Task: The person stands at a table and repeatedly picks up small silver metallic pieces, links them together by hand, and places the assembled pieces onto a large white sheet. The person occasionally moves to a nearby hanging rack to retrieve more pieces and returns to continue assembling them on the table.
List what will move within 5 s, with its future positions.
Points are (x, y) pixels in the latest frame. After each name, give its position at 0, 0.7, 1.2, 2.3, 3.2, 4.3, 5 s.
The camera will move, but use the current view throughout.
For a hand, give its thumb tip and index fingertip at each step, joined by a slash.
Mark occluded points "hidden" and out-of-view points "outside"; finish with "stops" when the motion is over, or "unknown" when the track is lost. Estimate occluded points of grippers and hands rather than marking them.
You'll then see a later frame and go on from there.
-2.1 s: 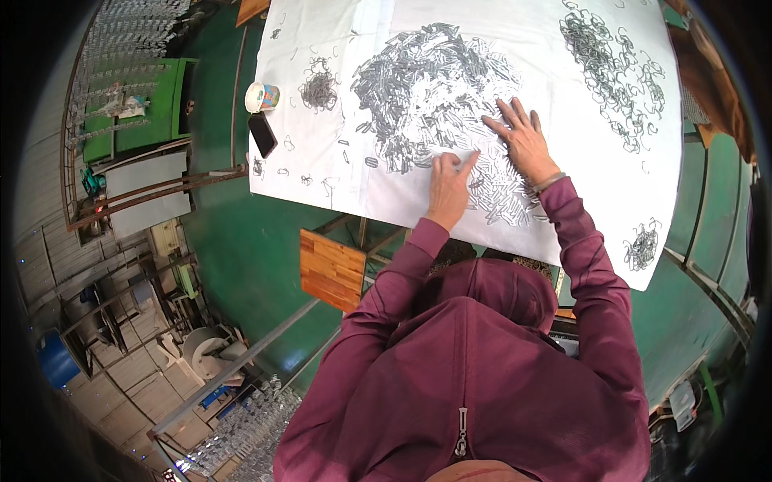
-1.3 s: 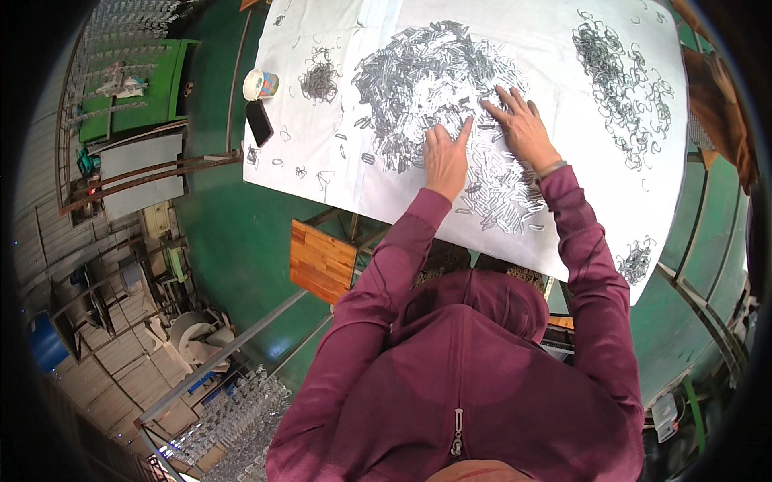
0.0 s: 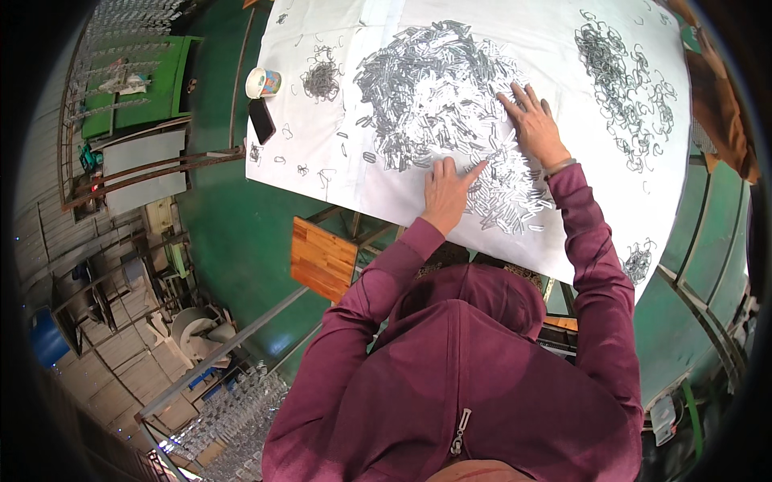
handful of silver metal pieces: hidden hidden hidden hidden hidden (546, 160) (582, 190)
left hand: (451, 181)/(480, 158) (481, 150)/(482, 145) (491, 160)/(500, 152) (484, 181)/(490, 161) (453, 140)/(456, 128) (508, 107)/(503, 102) (516, 85)/(515, 79)
right hand: (527, 119)/(504, 94) (535, 176)/(518, 154) (557, 247)/(557, 238) (593, 236)/(600, 213) (524, 114)/(525, 110) (561, 149)/(544, 144) (591, 173)/(586, 177)

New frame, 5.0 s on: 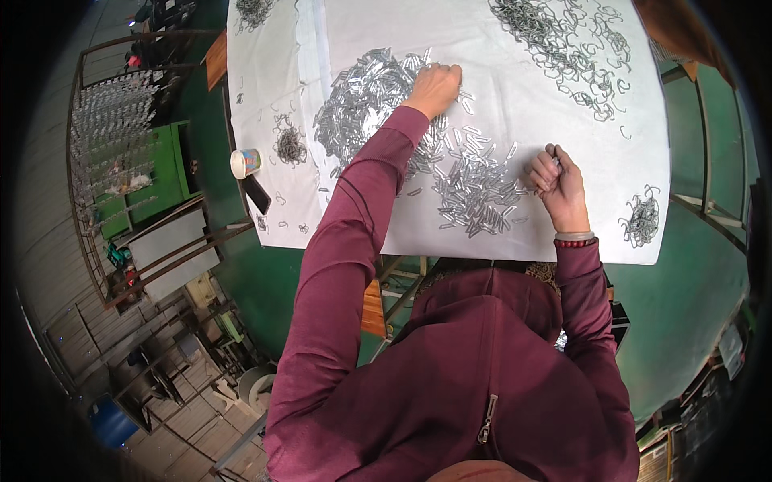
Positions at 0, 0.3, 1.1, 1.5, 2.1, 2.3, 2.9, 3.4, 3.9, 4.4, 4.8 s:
handful of silver metal pieces: (552, 166) (519, 134) (542, 201) (548, 197) (550, 206) (557, 200) (532, 147) (544, 211) (497, 227) (540, 231) (519, 187)
left hand: (457, 84)/(454, 79) (483, 94)/(482, 84) (423, 82)/(426, 70) (448, 124)/(447, 119) (448, 128)/(444, 118) (455, 93)/(451, 86) (442, 127)/(441, 121) (432, 161)/(431, 159) (433, 147)/(435, 126) (456, 134)/(458, 124) (483, 157)/(482, 152)
right hand: (557, 144)/(551, 151) (530, 109)/(501, 103) (551, 176)/(541, 185) (555, 174)/(545, 178) (556, 183)/(546, 190) (567, 179)/(552, 181) (550, 129)/(526, 119) (546, 190)/(538, 184) (498, 207)/(487, 205) (545, 211)/(534, 207) (531, 167)/(511, 162)

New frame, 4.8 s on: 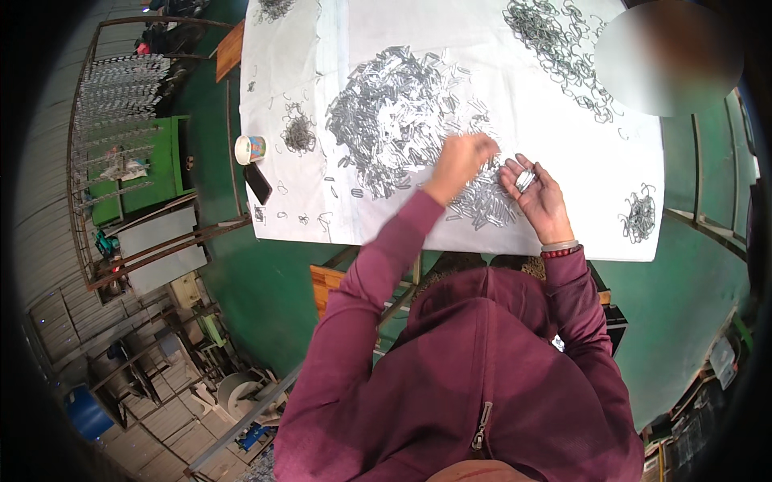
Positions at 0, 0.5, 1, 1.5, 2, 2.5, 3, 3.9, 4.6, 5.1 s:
handful of silver metal pieces: (525, 181) (532, 210) (532, 204) (552, 215) (558, 220) (538, 212) (536, 233) (529, 237) (530, 235) (504, 215)
left hand: (493, 149)/(492, 146) (459, 116)/(457, 113) (460, 159)/(471, 138) (464, 142)/(469, 131) (486, 141)/(483, 138) (464, 154)/(464, 143) (465, 171)/(466, 157) (429, 177)/(441, 147) (450, 165)/(450, 158) (442, 172)/(435, 171)
right hand: (537, 162)/(518, 157) (542, 193)/(531, 197) (538, 183)/(527, 189) (562, 194)/(551, 198) (568, 199)/(561, 209) (547, 191)/(539, 198) (542, 214)/(532, 220) (534, 216)/(525, 222) (534, 214)/(526, 219) (510, 194)/(498, 199)

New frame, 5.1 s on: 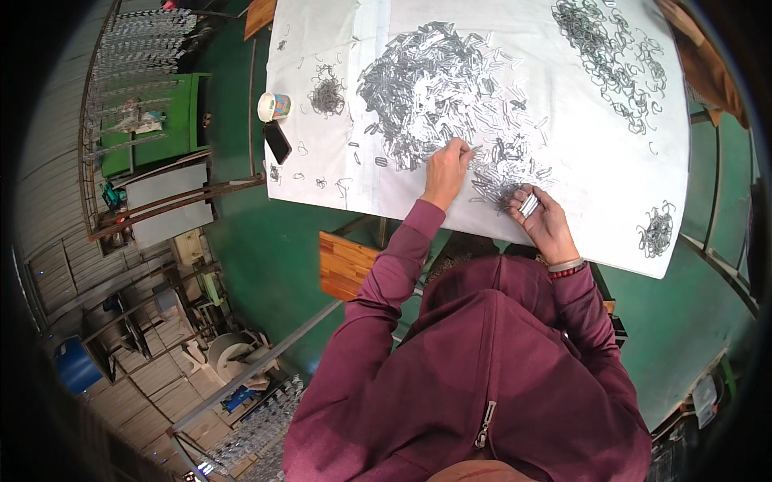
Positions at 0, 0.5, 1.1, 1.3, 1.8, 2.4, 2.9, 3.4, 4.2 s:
handful of silver metal pieces: (528, 205) (561, 196) (567, 212) (567, 213) (562, 213) (546, 199) (573, 213) (568, 212) (540, 199)
left hand: (471, 152)/(464, 150) (476, 121)/(476, 116) (484, 110)/(480, 106) (487, 113)/(484, 108) (484, 115)/(482, 110) (488, 127)/(488, 117) (466, 154)/(463, 148) (480, 165)/(487, 154) (510, 160)/(509, 154)
right hand: (537, 185)/(525, 188) (567, 175)/(561, 183) (573, 191)/(567, 199) (574, 191)/(568, 199) (569, 189)/(563, 198) (555, 177)/(545, 183) (583, 190)/(574, 196) (573, 186)/(562, 195) (554, 178)/(534, 178)

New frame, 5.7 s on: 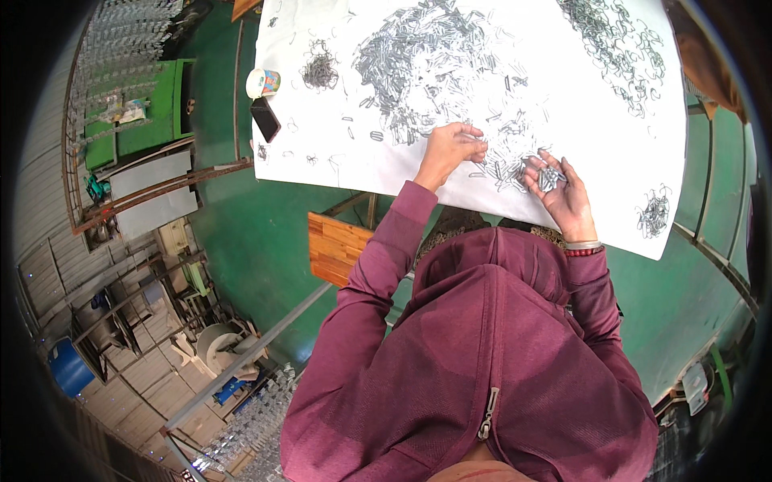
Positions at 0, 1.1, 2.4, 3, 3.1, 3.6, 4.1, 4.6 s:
handful of silver metal pieces: (549, 178) (524, 203) hidden hidden hidden hidden hidden hidden
left hand: (483, 144)/(480, 135) (517, 194)/(517, 189) (487, 149)/(501, 130) (487, 122)/(486, 114) (485, 129)/(483, 125) (488, 119)/(489, 114) (463, 148)/(474, 125) (433, 140)/(401, 109)
right hand: (565, 159)/(539, 153) (554, 204)/(530, 180) (631, 302)/(650, 303) (513, 141)/(517, 115) (526, 143)/(526, 134) (543, 151)/(540, 137) (553, 146)/(533, 123) (458, 120)/(436, 76)

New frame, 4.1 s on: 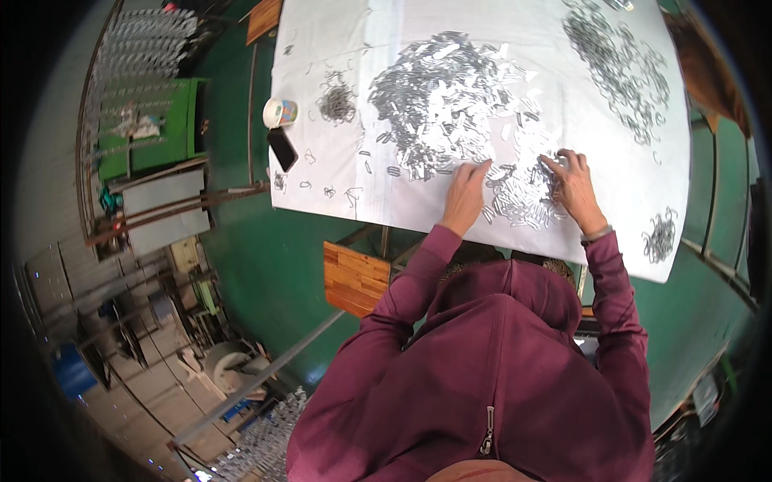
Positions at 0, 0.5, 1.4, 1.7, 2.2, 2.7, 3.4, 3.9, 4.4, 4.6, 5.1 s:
handful of silver metal pieces: hidden hidden hidden hidden (526, 140) (577, 219) (533, 217) (570, 224) (571, 229) (569, 231) (581, 234)
left hand: (475, 184)/(486, 162) (446, 176)/(415, 146) (449, 170)/(454, 156) (463, 151)/(463, 143) (473, 138)/(473, 128) (482, 196)/(480, 190) (505, 200)/(505, 185) (499, 190)/(505, 176) (485, 170)/(486, 155) (512, 184)/(513, 171) (496, 178)/(493, 170)
right hand: (561, 179)/(542, 158) (470, 156)/(449, 113) (519, 163)/(511, 153) (521, 159)/(515, 131) (541, 130)/(516, 123) (588, 206)/(579, 207) (549, 201)/(534, 201) (580, 207)/(574, 209) (580, 214)/(571, 208) (581, 217)/(570, 211) (596, 221)/(583, 216)

